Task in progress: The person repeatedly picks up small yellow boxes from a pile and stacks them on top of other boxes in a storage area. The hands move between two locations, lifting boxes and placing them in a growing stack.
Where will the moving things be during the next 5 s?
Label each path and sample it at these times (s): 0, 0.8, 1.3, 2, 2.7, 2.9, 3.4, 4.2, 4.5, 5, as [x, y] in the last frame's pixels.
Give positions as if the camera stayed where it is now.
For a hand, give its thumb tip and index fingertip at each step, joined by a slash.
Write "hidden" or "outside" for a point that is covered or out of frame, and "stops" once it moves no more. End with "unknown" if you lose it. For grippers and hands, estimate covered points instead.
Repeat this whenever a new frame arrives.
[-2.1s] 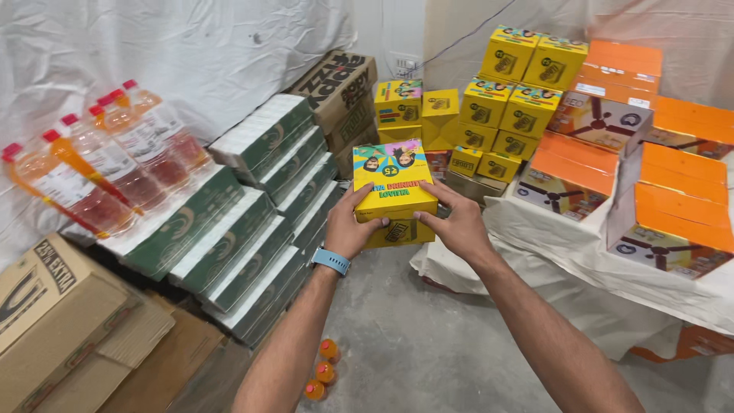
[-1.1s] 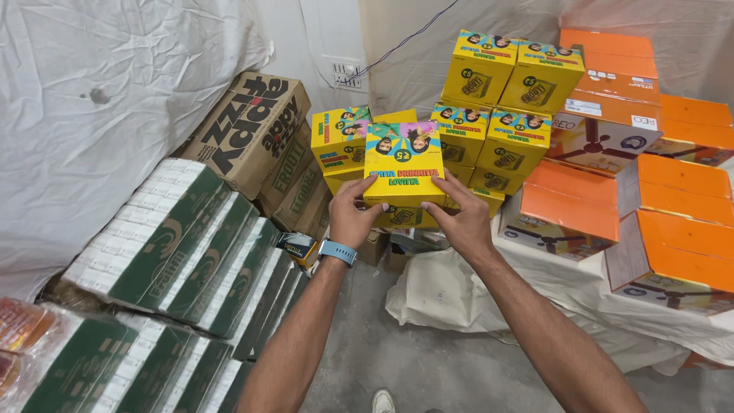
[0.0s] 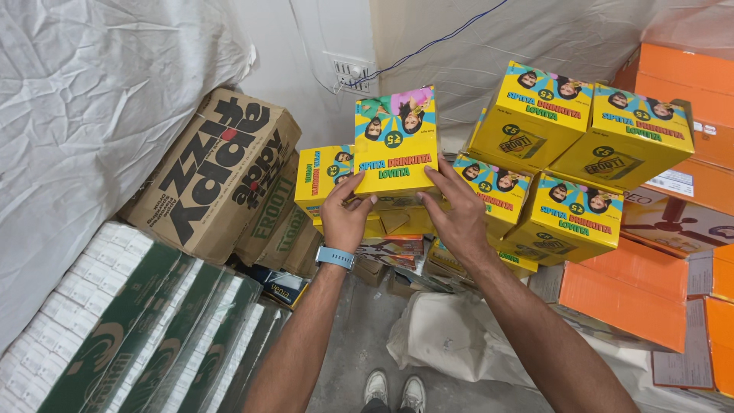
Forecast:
yellow Frooti box with pink corner: [396, 147] [406, 148] [404, 165] stops
left hand: [375, 200]/[363, 172] [382, 195]/[374, 169] [382, 200]/[375, 178] [371, 200]/[365, 181] [326, 249]/[317, 208] [319, 290]/[304, 247] outside unknown
right hand: [422, 194]/[426, 168] [425, 189]/[432, 165] [423, 196]/[428, 177] [420, 196]/[423, 171] [393, 230]/[389, 199] [392, 261]/[383, 222] [314, 405]/[289, 345] outside unknown

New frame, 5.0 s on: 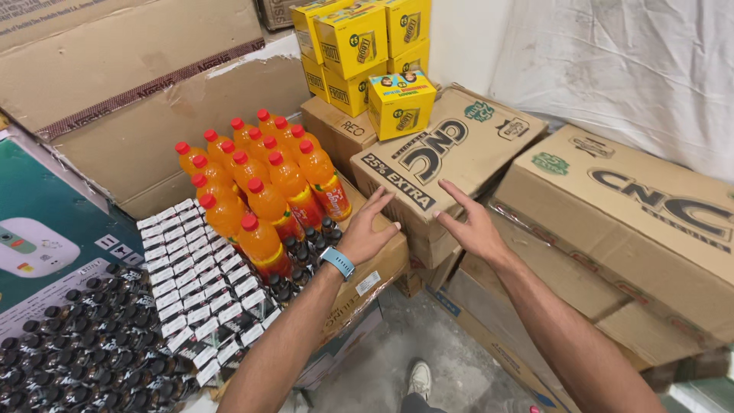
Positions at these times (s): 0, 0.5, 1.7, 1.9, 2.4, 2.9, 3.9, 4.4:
yellow Frooti box: [401, 104] [401, 104] [503, 113] [558, 148] outside outside hidden hidden
left hand: [400, 227]/[396, 192] [397, 146]/[384, 116] [481, 125]/[492, 83] [529, 154]/[550, 110] outside outside unknown
right hand: [434, 215]/[439, 180] [422, 131]/[436, 98] [513, 131]/[534, 97] [563, 169]/[600, 138] outside unknown

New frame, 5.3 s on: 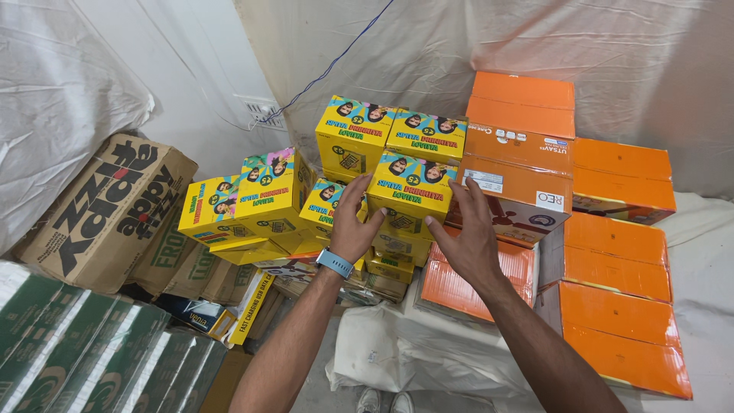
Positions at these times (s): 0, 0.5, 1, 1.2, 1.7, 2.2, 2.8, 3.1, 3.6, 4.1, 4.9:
left hand: [383, 209]/[371, 174] [314, 235]/[297, 200] [123, 382]/[87, 347] outside outside unknown
right hand: [428, 220]/[449, 183] [361, 216]/[357, 183] [199, 324]/[183, 272] outside/[88, 369] outside unknown

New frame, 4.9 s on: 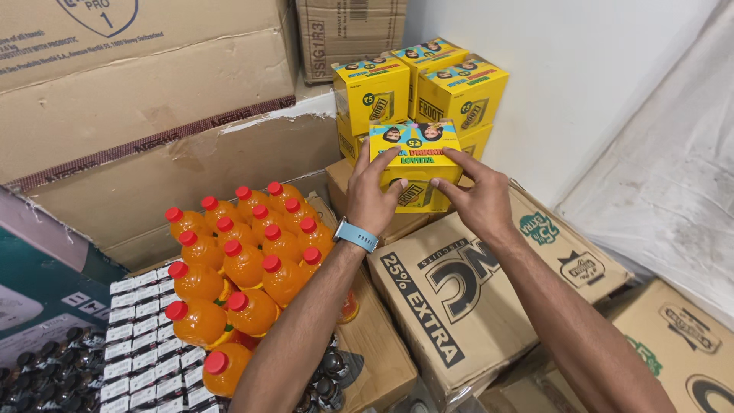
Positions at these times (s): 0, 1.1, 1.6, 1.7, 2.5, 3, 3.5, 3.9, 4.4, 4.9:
yellow Frooti box: [414, 164] outside hidden hidden hidden hidden hidden hidden hidden hidden
left hand: [404, 183]/[400, 148] outside unknown
right hand: [437, 186]/[445, 149] outside unknown

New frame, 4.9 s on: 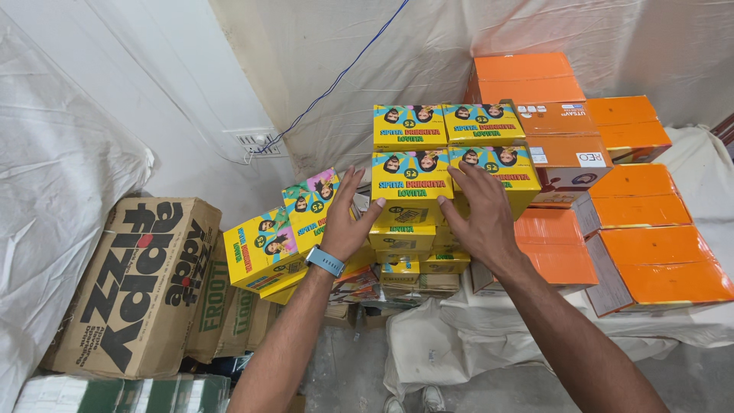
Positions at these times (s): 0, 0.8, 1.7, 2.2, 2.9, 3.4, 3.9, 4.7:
left hand: [383, 198]/[364, 169] [344, 324]/[320, 274] outside unknown
right hand: [444, 199]/[449, 170] [400, 296]/[382, 241] outside unknown

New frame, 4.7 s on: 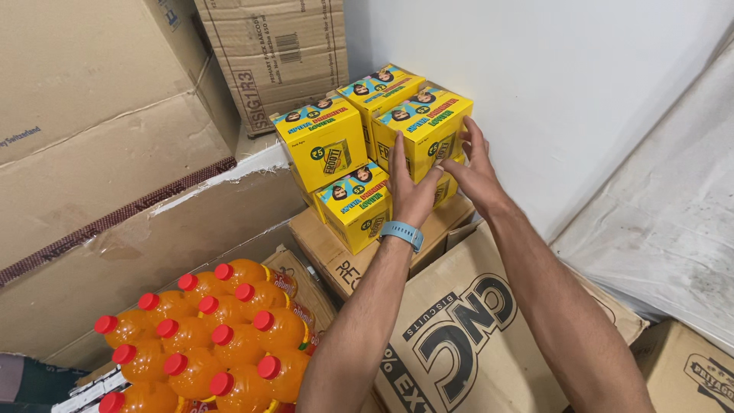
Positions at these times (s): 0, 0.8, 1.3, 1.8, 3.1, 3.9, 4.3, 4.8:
yellow Frooti box: [424, 130] [427, 135] [426, 168] [461, 301] hidden hidden hidden hidden
left hand: [439, 168]/[399, 129] [399, 160]/[403, 134] [429, 186]/[402, 132] [437, 344]/[430, 286] unknown
right hand: [442, 166]/[467, 118] [442, 157]/[478, 110] [445, 202]/[469, 136] [456, 372]/[494, 315] unknown

